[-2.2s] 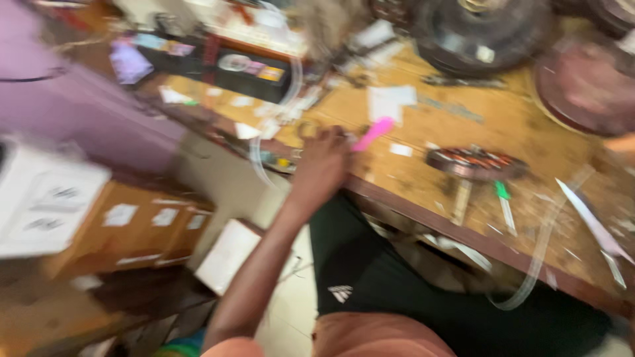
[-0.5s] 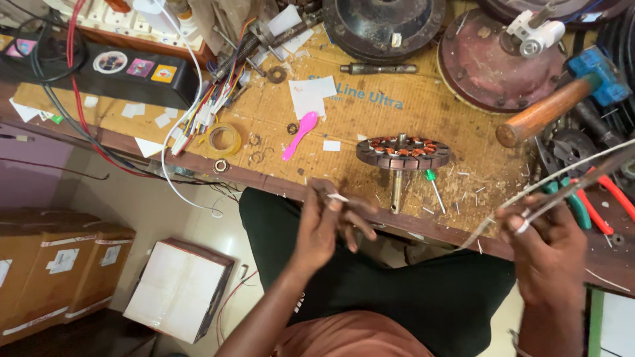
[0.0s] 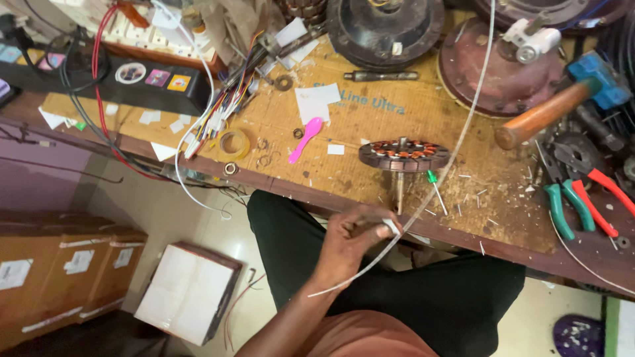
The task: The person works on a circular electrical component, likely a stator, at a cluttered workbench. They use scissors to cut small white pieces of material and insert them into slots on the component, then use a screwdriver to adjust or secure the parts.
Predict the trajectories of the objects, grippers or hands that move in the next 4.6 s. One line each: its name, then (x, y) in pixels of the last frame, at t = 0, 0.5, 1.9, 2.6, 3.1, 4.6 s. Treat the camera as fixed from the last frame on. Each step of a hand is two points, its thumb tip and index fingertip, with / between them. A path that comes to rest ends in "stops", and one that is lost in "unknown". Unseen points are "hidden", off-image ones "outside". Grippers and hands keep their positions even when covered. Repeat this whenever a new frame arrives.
metal scissors: (574, 244) (566, 284) hidden (421, 252) (414, 253) (577, 322)
long thin white sleeve tube: (510, 191) (467, 190) (615, 113) (615, 113) hidden hidden
small white paper piece: (391, 227) (397, 229) (416, 243) (420, 221) (409, 221) hidden
left hand: (389, 229)/(390, 217) (393, 231)/(391, 229) (405, 244)/(411, 236) (419, 218)/(416, 217) (409, 216)/(408, 218) (335, 231)/(333, 237)

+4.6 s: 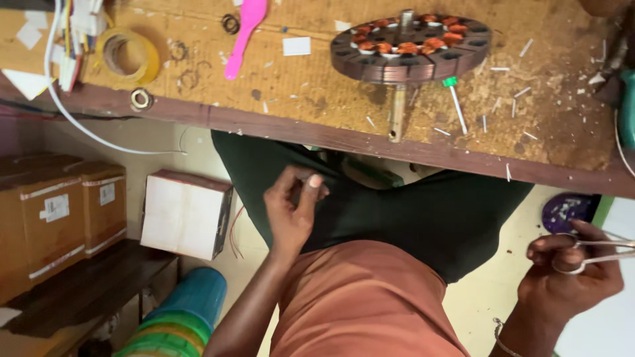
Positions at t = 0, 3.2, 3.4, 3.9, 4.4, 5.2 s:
metal scissors: (610, 250) hidden hidden (463, 174) (426, 182) (397, 195)
small white paper piece: hidden (248, 143) (265, 142) (380, 201) (392, 179) (392, 155)
left hand: (310, 177)/(311, 184) (236, 167)/(242, 148) (258, 149)/(252, 141) (372, 189)/(380, 187) (382, 171)/(391, 160) (388, 152)/(388, 148)

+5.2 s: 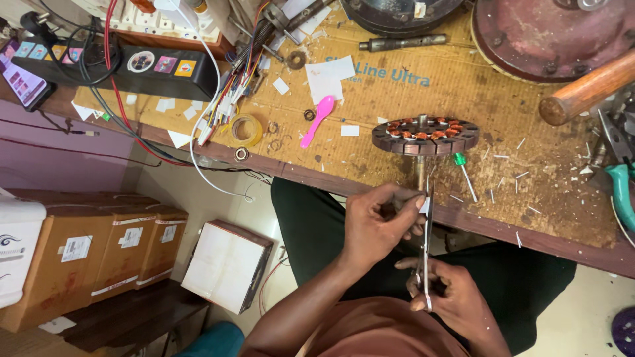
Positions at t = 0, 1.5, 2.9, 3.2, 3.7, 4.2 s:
metal scissors: (428, 243) (433, 243) (561, 240) (583, 179) (534, 157) (534, 157)
small white paper piece: (424, 205) (418, 214) (417, 213) (418, 216) (438, 233) hidden
left hand: (420, 202)/(421, 199) (411, 211)/(412, 205) (408, 214)/(413, 204) (410, 218)/(411, 212) (423, 232)/(421, 226) (424, 242)/(426, 237)
right hand: (406, 307)/(401, 270) (405, 302)/(405, 263) (539, 292)/(567, 265) (615, 245)/(628, 234) (450, 245)/(450, 216) (434, 245)/(445, 238)

